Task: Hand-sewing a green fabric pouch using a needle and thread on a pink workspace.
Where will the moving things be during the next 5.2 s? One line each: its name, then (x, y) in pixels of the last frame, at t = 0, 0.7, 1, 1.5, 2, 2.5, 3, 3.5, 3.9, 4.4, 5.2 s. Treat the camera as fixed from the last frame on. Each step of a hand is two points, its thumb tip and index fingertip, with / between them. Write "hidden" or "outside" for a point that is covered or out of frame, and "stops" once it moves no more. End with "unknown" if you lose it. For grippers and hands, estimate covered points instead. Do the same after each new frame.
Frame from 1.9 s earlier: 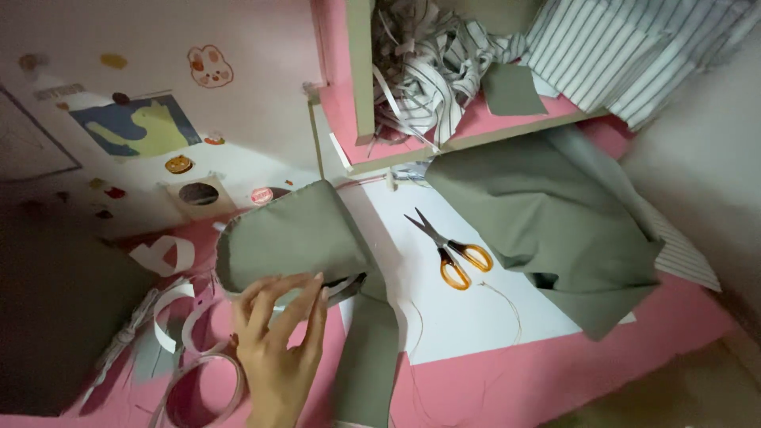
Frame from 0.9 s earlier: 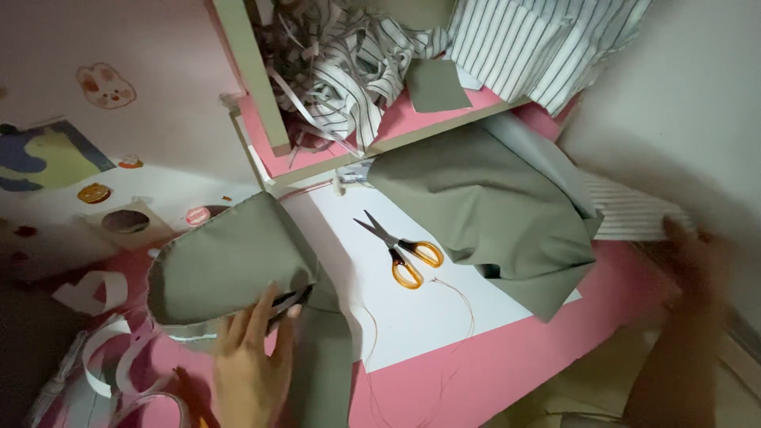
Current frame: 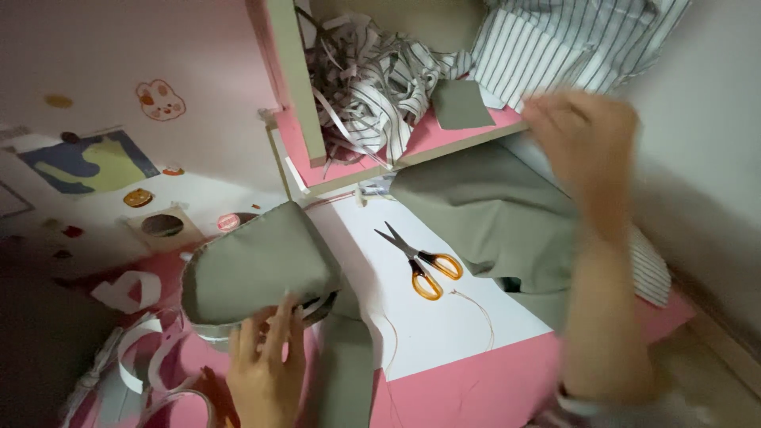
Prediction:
white striped fabric scrap: (404, 74) (440, 38) (448, 25) (471, 88) (509, 91) (600, 106) (611, 334) (601, 270) (515, 215) (414, 329) (432, 338)
small green fabric rectangle: (461, 105) (461, 105) (461, 105) (461, 105) (461, 105) (461, 105) (473, 282) (512, 169) (455, 106) stops
tangled bundle of striped fabric offcuts: (363, 95) (363, 95) (363, 95) (363, 95) (358, 65) (362, 60) (377, 74) (380, 108) stops
left hand: (293, 313)/(291, 293) (311, 317)/(298, 292) (357, 341)/(360, 315) (429, 321)/(433, 276) (459, 145)/(458, 86) (411, 115)/(406, 69) (481, 135)/(466, 85) (373, 282)/(371, 274) (392, 369)/(371, 310) (377, 283)/(377, 313) (425, 326)/(408, 340)
right hand: (536, 115)/(526, 110) outside outside (512, 100)/(513, 97) (559, 99)/(566, 111) (640, 121)/(627, 84) (517, 277)/(542, 285) (562, 190)/(571, 209) (483, 131)/(479, 123) (453, 245)/(411, 276) (447, 287)/(433, 274)

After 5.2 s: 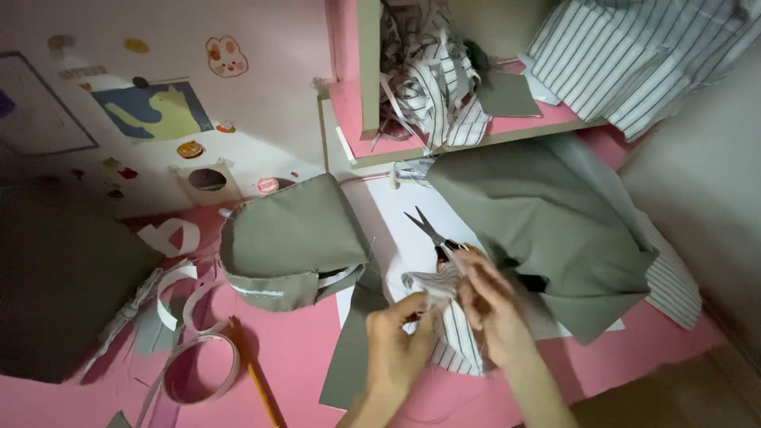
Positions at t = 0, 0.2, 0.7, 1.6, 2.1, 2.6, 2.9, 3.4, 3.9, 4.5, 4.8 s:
white striped fabric scrap: (449, 321) (468, 277) (419, 273) (377, 270) (381, 273) (379, 267) (379, 265) (378, 267) (379, 262) (399, 272) (394, 281)
sewing needle with thread: hidden hidden hidden (357, 250) (351, 255) (344, 251) (343, 253) (339, 254) (348, 256) (363, 260) (368, 261)
left hand: (447, 307)/(428, 318) (497, 325)/(490, 297) (379, 290)/(353, 241) (355, 275)/(359, 257) (343, 275)/(355, 255) (344, 275)/(356, 253) (343, 275)/(356, 256) (330, 287)/(356, 257) (338, 276)/(356, 269) (376, 292)/(367, 248) (346, 287)/(365, 257)
right hand: (470, 276)/(457, 261) (477, 320)/(476, 317) (419, 270)/(427, 280) (368, 269)/(361, 265) (374, 266)/(373, 269) (375, 261)/(375, 258) (376, 267)/(371, 250) (375, 269)/(365, 252) (377, 254)/(377, 236) (394, 245)/(388, 244) (413, 253)/(407, 253)

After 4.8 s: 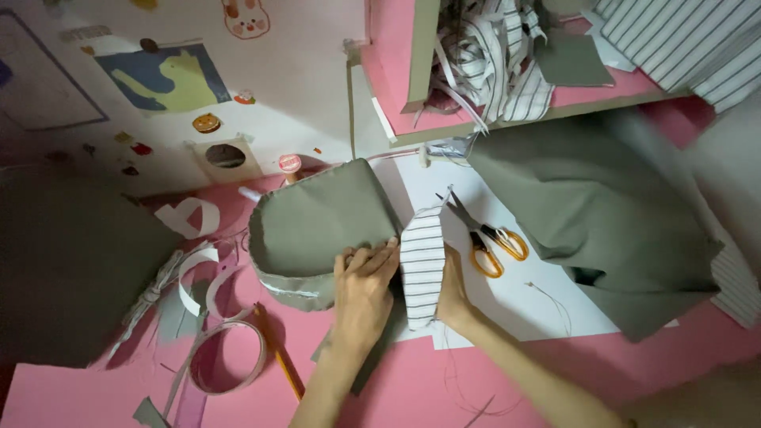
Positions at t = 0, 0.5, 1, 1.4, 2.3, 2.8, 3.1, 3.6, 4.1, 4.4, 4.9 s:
white striped fabric scrap: (422, 264) (455, 232) (421, 254) (415, 263) (415, 262) (410, 255) (413, 256) (420, 254) (400, 257) (412, 253) (403, 253)
left hand: (380, 276)/(401, 245) (402, 272)/(400, 251) (389, 262)/(396, 249) (385, 261)/(394, 249) (385, 260)/(395, 259) (385, 262)/(396, 262) (386, 260)/(396, 255) (387, 262)/(396, 254) (379, 263)/(390, 267) (383, 264)/(395, 258) (380, 261)/(390, 260)
right hand: (444, 236)/(437, 234) (432, 242)/(424, 241) (432, 246)/(424, 246) (420, 261)/(419, 260) (407, 254)/(408, 242) (414, 221)/(400, 228) (418, 220)/(407, 228) (421, 230)/(411, 233) (397, 248)/(390, 241) (415, 220)/(402, 222) (400, 255)/(399, 241)

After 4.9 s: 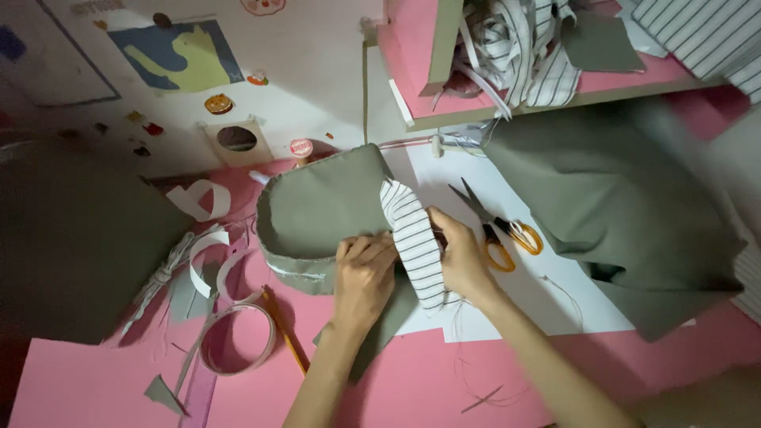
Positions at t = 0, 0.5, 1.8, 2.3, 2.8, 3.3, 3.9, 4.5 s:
white striped fabric scrap: (414, 243) (419, 242) (427, 248) (468, 224) outside (623, 55) stops
sewing needle with thread: hidden hidden hidden (420, 247) (420, 247) (414, 240) (407, 236) (414, 233)
left hand: (391, 250)/(401, 250) (390, 259)/(403, 256) (401, 246)/(408, 250) (409, 248)/(411, 242) (408, 249)/(416, 234) (400, 249)/(405, 238) (393, 245)/(405, 247) (412, 266)/(378, 274)
right hand: (411, 245)/(411, 231) (420, 212)/(410, 224) (424, 230)/(419, 225) (473, 205)/(481, 170) outside (424, 236)/(427, 243) (407, 238)/(413, 239) (420, 232)/(419, 234)

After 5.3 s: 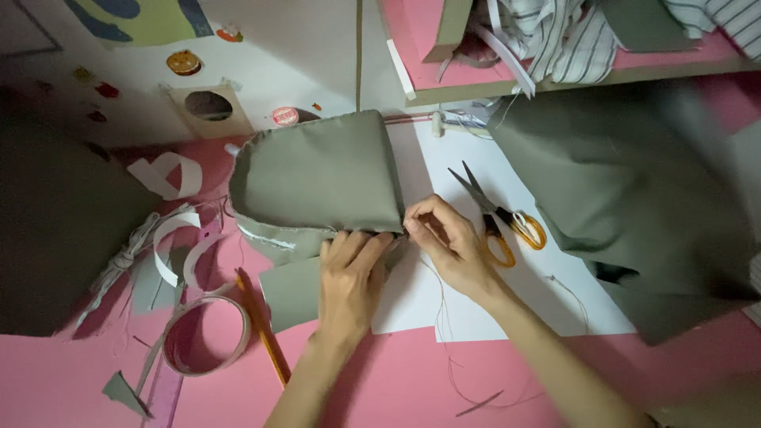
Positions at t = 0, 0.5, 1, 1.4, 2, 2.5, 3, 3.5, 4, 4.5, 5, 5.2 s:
left hand: (382, 251)/(395, 244) (382, 248)/(397, 253) (395, 254)/(397, 256) (399, 247)/(395, 249) (389, 246)/(399, 250) (387, 237)/(403, 228) (381, 237)/(400, 233) (381, 238)/(393, 239) (379, 236)/(395, 232) stops
right hand: (412, 222)/(409, 223) (413, 220)/(410, 224) (414, 216)/(413, 223) (414, 213)/(412, 221) (410, 210)/(409, 221) (409, 223)/(407, 220) (410, 216)/(414, 214) (406, 230)/(393, 237) (403, 234)/(405, 225) (406, 219)/(414, 227) (401, 235)/(405, 243) (397, 219)/(408, 225)

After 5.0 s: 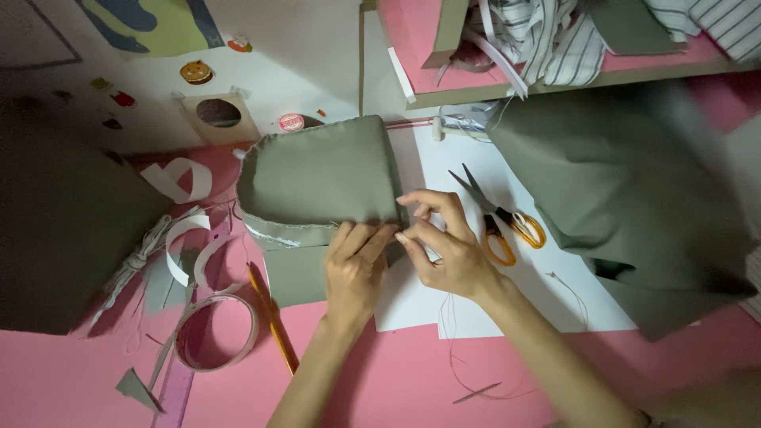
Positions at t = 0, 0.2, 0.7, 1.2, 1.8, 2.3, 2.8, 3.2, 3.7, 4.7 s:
sewing needle with thread: (397, 234) (395, 228) (404, 232) (395, 238) (400, 218) (402, 221) (401, 215) (401, 228) (403, 221) (399, 232)
left hand: (375, 234)/(394, 230) (378, 233)/(395, 235) (382, 233)/(393, 232) (381, 235)/(393, 233) (389, 230)/(392, 233) (396, 232)/(398, 229) (381, 240)/(396, 233) (386, 236)/(393, 227) (382, 240)/(397, 232) (388, 237)/(395, 235)
right hand: (403, 233)/(406, 240) (398, 217)/(410, 223) (408, 228)/(419, 243) (394, 237)/(402, 245) (400, 218)/(404, 223) (405, 222)/(404, 226) (405, 215)/(406, 221) (405, 227)/(399, 223) (407, 218)/(412, 219) (406, 229)/(400, 233)

